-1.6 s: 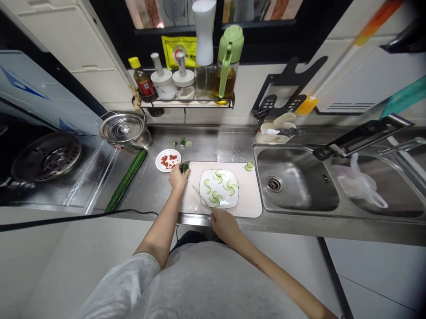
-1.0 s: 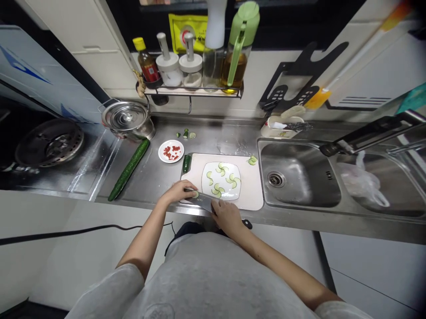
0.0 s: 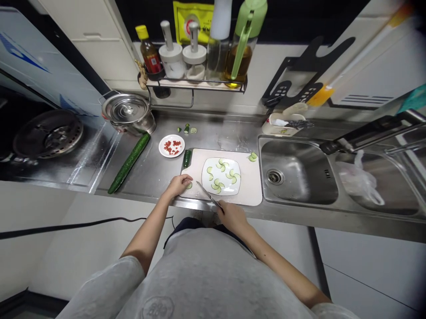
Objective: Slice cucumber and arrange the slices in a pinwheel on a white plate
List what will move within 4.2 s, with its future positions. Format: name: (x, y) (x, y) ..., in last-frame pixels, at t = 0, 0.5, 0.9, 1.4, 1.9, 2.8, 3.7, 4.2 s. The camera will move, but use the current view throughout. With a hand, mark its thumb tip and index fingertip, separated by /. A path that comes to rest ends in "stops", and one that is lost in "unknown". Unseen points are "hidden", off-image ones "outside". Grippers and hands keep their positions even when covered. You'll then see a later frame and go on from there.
cleaver with black handle: (212, 198) (211, 198) (210, 198) (207, 201) (207, 200) (207, 201) (258, 193) (253, 183)
right hand: (220, 207)/(219, 209) (217, 207)/(218, 208) (217, 206)/(217, 208) (211, 205)/(212, 207) (210, 203)/(211, 205) (216, 208)/(212, 206) (256, 191)/(256, 196) (252, 185)/(259, 183)

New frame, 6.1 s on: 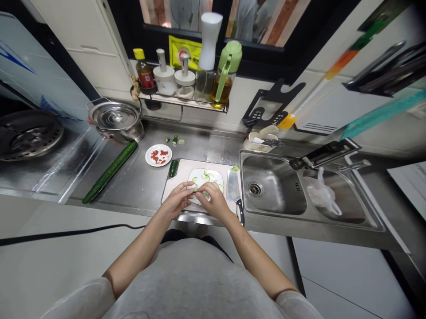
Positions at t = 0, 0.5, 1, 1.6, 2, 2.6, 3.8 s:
thin cucumber slice: (194, 191) (194, 188) (194, 186) (194, 181) stops
right hand: (198, 192)/(197, 195) (197, 192)/(198, 197) (196, 188)/(200, 191) (197, 183)/(200, 184) (197, 182)/(200, 183) (199, 182)/(200, 183) (197, 180)/(196, 182)

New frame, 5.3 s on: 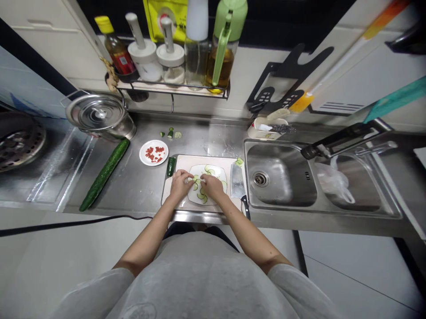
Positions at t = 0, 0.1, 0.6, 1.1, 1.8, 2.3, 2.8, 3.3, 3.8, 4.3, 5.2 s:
small red garnish piece: hidden hidden hidden hidden hidden hidden hidden (150, 149) (149, 146) (205, 158) (206, 168)
left hand: (193, 180)/(194, 178) (193, 181)/(195, 179) (191, 182)/(193, 178) (171, 178)/(173, 174) (145, 165)/(144, 162) (144, 150)/(145, 148) (148, 147)/(149, 147) (151, 148)/(150, 148) (154, 145)/(153, 145) (204, 160)/(202, 155) (204, 167)/(204, 163)
right hand: (203, 181)/(201, 179) (202, 182)/(199, 179) (203, 180)/(200, 178) (240, 182)/(237, 180) (245, 186)/(241, 184) (242, 182)/(240, 181) (241, 182)/(239, 182) (237, 181)/(235, 181) (234, 180)/(231, 181) (212, 161)/(208, 159) (213, 170)/(212, 172)

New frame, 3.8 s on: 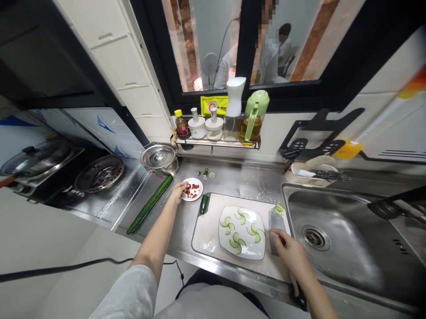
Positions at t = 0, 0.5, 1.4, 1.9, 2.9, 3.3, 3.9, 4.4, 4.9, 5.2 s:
small red garnish piece: (187, 184) (238, 201) (239, 212) (240, 215) stops
small red garnish piece: hidden hidden hidden hidden hidden hidden (184, 189) (201, 190) (247, 247) (251, 248)
left hand: (192, 184)/(190, 183) (237, 203)/(235, 198) (236, 211)/(236, 207) (240, 214)/(238, 210) (203, 190)/(202, 189) (180, 190)/(179, 188) (183, 187)/(185, 186) (202, 192)/(202, 192) (244, 247)/(245, 249) (249, 248)/(249, 251)
right hand: (271, 232)/(268, 232) (245, 205)/(241, 203) (246, 215)/(245, 217) (243, 214)/(243, 217) (275, 219)/(272, 219) (284, 230)/(282, 230) (279, 235)/(277, 235) (276, 232)/(274, 234) (253, 251)/(251, 251) (254, 251)/(252, 252)

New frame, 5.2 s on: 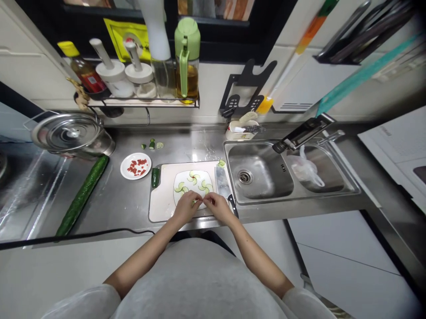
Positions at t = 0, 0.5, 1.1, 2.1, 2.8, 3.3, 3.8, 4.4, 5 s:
small red garnish piece: (202, 199) (203, 186) stops
small red garnish piece: hidden hidden hidden hidden hidden hidden hidden (132, 165) (171, 169)
left hand: (201, 200)/(202, 201) (201, 186)/(201, 185) (204, 185)/(203, 185) (186, 177)/(185, 177) (122, 168)/(124, 166) (132, 163)/(134, 162) (132, 161)/(134, 162) (130, 161)/(132, 162) (168, 170)/(169, 170)
right hand: (205, 200)/(204, 202) (209, 186)/(209, 188) (207, 185)/(207, 187) (215, 182)/(214, 180) (215, 180)/(216, 179) (216, 183)/(216, 182) (216, 185)/(217, 184) (217, 188)/(218, 187) (199, 181)/(198, 182)

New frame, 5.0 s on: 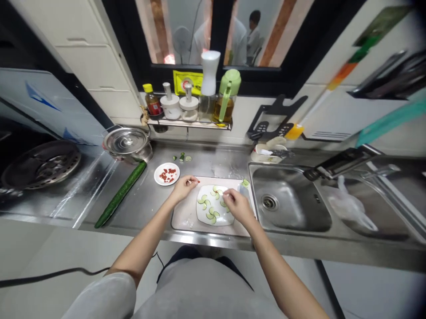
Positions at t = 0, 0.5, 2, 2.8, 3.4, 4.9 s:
small red garnish piece: (198, 181) (213, 199) (212, 214) stops
left hand: (196, 182)/(196, 182) (210, 199)/(211, 199) (211, 218)/(209, 214) (212, 216)/(210, 214) (212, 217)/(210, 214) (209, 214)/(211, 211)
right hand: (225, 196)/(223, 197) (215, 199)/(214, 201) (216, 213)/(216, 216) (215, 212)/(216, 216) (214, 212)/(215, 216) (220, 216)/(219, 217)

